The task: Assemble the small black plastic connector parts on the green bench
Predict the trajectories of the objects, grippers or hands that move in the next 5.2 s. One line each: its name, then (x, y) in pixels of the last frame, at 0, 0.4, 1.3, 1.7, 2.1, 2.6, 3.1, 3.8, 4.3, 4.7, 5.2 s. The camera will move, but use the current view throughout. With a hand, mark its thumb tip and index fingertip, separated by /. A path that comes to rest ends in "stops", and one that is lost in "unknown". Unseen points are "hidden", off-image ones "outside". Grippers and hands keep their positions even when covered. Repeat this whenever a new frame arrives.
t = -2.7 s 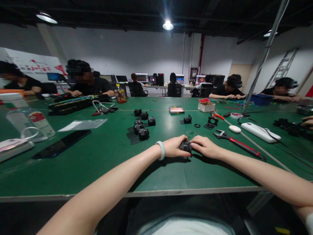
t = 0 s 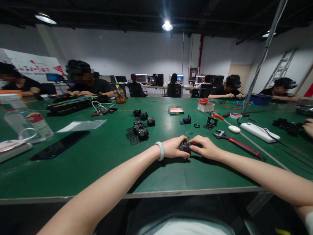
right hand: (192, 149)/(189, 146) (192, 149)/(189, 146) (193, 156)/(190, 146) (192, 155)/(189, 145) (193, 153)/(189, 145) (193, 156)/(190, 143) (193, 155)/(189, 146) (192, 155)/(190, 145) (192, 153)/(189, 145) (192, 153)/(190, 145) (193, 157)/(188, 144)

